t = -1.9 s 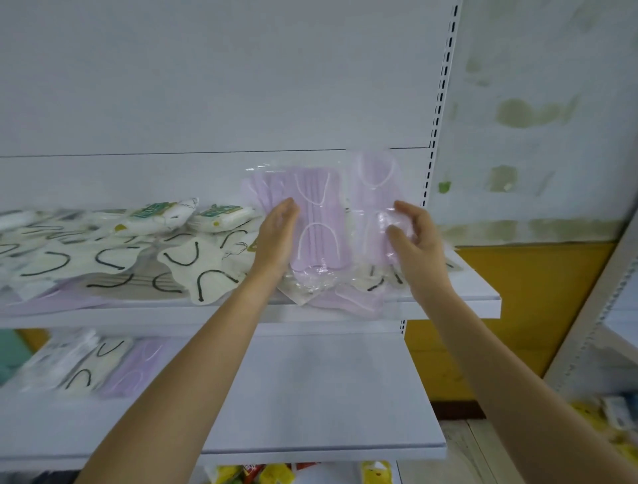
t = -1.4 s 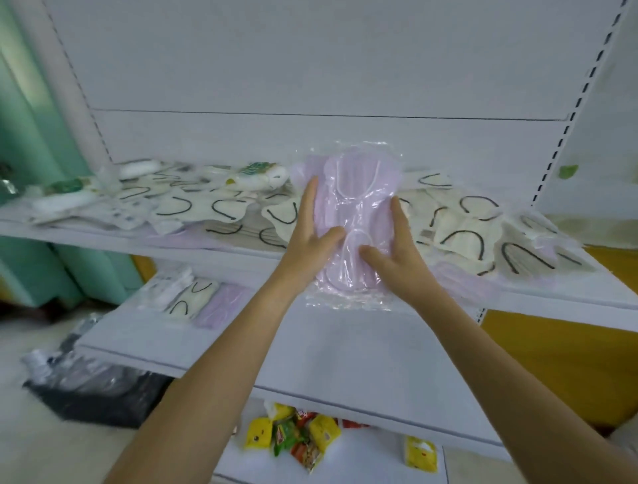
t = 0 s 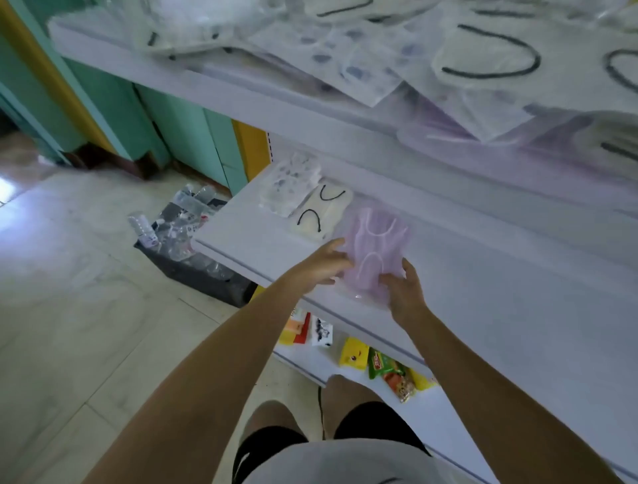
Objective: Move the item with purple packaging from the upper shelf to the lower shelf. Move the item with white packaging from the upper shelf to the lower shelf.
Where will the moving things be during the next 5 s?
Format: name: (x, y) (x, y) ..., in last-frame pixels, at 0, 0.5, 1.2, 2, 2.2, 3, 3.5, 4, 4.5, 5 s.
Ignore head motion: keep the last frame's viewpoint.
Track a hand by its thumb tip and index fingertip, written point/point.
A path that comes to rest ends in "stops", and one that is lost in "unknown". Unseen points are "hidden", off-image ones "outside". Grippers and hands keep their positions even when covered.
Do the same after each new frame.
purple face mask packs: (374, 250) (369, 226) (362, 230) stops
white mask packs with black loops: (563, 62) (563, 62) (563, 62) (563, 62) (517, 84) outside outside outside outside outside
left hand: (353, 263)/(344, 238) (346, 248)/(349, 238) (335, 254)/(337, 233) (327, 20)/outside (383, 56)/(400, 4) outside outside outside outside outside
right hand: (375, 281)/(384, 259) (358, 241)/(377, 236) (372, 282)/(392, 255) outside (576, 100)/(559, 109) outside outside (360, 1)/(383, 29) outside outside

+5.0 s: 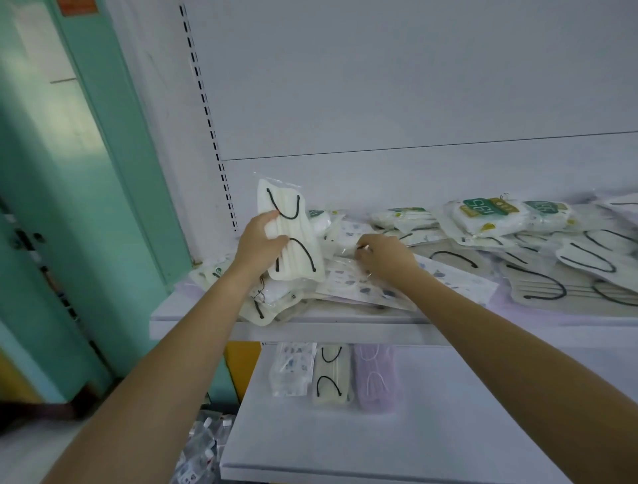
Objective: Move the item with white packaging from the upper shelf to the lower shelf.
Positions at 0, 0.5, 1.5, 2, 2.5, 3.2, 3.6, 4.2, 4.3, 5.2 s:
white mask packs with black loops: (290, 232) (306, 246) (288, 237) (333, 233) (373, 208) (442, 243) (477, 266) (623, 295) (635, 302) outside
left hand: (284, 235)/(277, 209) (297, 246)/(290, 212) (267, 242)/(272, 211) (313, 234)/(317, 203) (345, 206)/(331, 170) (415, 210)/(415, 219) (442, 273)/(410, 241) (583, 288)/(557, 260) (603, 289)/(569, 274) outside
right hand: (362, 245)/(358, 245) (335, 272)/(307, 270) (385, 216)/(370, 205) (434, 223)/(419, 209) (405, 231)/(396, 216) (480, 230)/(467, 232) (501, 319)/(466, 311) outside outside outside

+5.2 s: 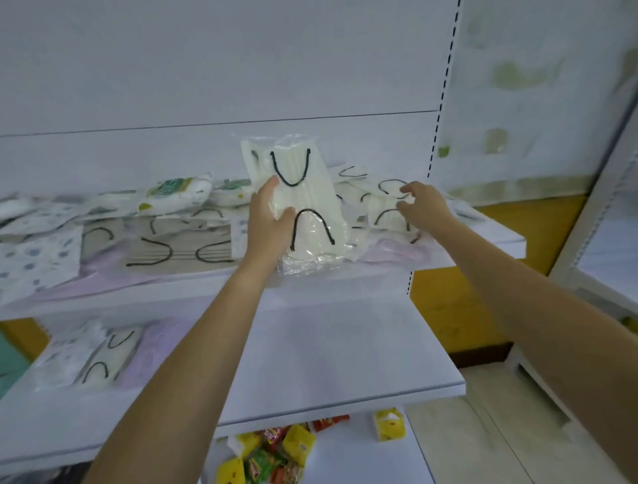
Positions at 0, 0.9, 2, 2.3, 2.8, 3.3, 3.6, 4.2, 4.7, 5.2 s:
white mask packs with black loops: (302, 202) (329, 207) (258, 200) (192, 251) outside (62, 407) (84, 349) (102, 347) (103, 353) (103, 353)
left hand: (289, 207)/(277, 175) (329, 179)/(317, 193) (238, 185)/(229, 184) (190, 264)/(185, 253) outside (46, 448)/(40, 427) (67, 385)/(65, 372) (84, 375)/(93, 358) (34, 438)/(53, 414) (4, 332)/(36, 300)
right hand: (400, 201)/(402, 189) (354, 223)/(340, 221) (319, 161)/(315, 162) (191, 305)/(200, 313) outside/(77, 450) (87, 425)/(109, 389) (96, 364)/(113, 340) (100, 370)/(121, 348) (74, 464)/(95, 430) (18, 417)/(36, 370)

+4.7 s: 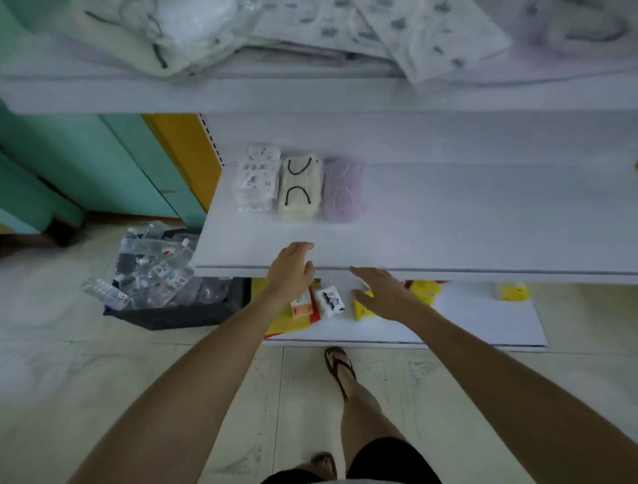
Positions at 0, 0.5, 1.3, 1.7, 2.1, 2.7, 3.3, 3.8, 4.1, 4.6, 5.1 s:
left hand: (309, 259)/(311, 240) (536, 125)/(564, 72) outside outside outside outside outside outside outside outside outside
right hand: (352, 289)/(351, 262) (537, 257)/(521, 195) outside outside outside outside outside outside outside outside outside

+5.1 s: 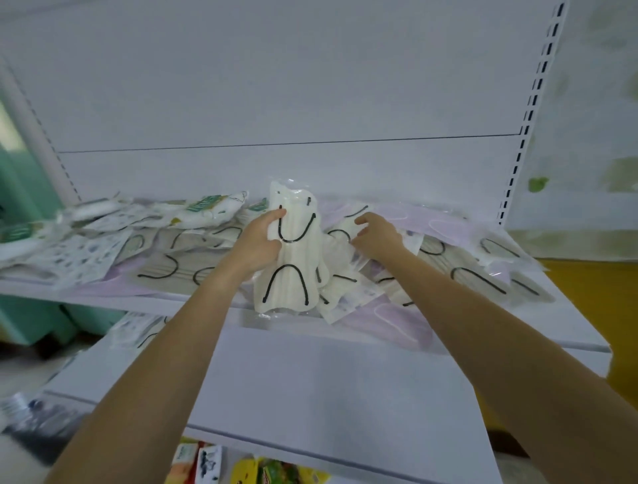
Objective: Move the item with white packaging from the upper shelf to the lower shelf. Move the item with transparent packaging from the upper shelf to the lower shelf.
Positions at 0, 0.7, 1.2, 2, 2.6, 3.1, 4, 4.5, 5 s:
white mask packs with black loops: (290, 254) (326, 221) (328, 262) (317, 340) (284, 483) outside (124, 353) (160, 331) (158, 334)
left hand: (271, 246)/(284, 210) (312, 199)/(306, 187) (308, 248)/(320, 214) (291, 326)/(307, 287) (269, 455)/(267, 398) outside (94, 374)/(104, 354) (134, 347)/(142, 341) (100, 345)/(113, 337)
right hand: (356, 238)/(352, 223) (363, 229)/(346, 217) (376, 299)/(403, 303) (401, 344)/(384, 323) outside outside (125, 372)/(146, 351) (159, 344)/(169, 339) (118, 357)/(136, 339)

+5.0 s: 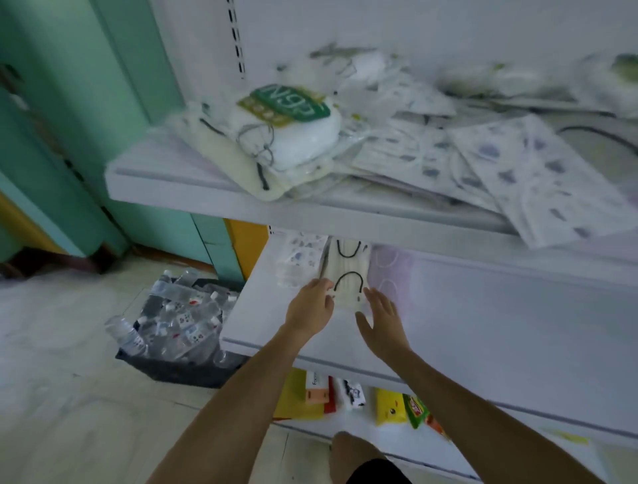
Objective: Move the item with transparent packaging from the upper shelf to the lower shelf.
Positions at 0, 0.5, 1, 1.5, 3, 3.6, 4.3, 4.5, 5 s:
transparent packs of blue-patterned masks: (543, 180) (543, 180) (527, 173) (458, 180) (471, 85) (464, 58) (316, 111) (397, 59) (323, 29)
left hand: (328, 292)/(331, 280) (307, 285)/(322, 269) (554, 151)/(497, 134) (444, 193)/(433, 144) (451, 91)/(478, 32) (442, 59)/outside (295, 114)/(299, 64) (413, 33)/(385, 49) (308, 9)/outside
right hand: (359, 311)/(366, 285) (327, 290)/(317, 243) (590, 248)/(554, 221) (546, 244)/(531, 172) (587, 266)/(575, 178) (625, 250)/(609, 197) (586, 153)/(560, 117) (467, 170)/(426, 132) (408, 115)/(422, 83)

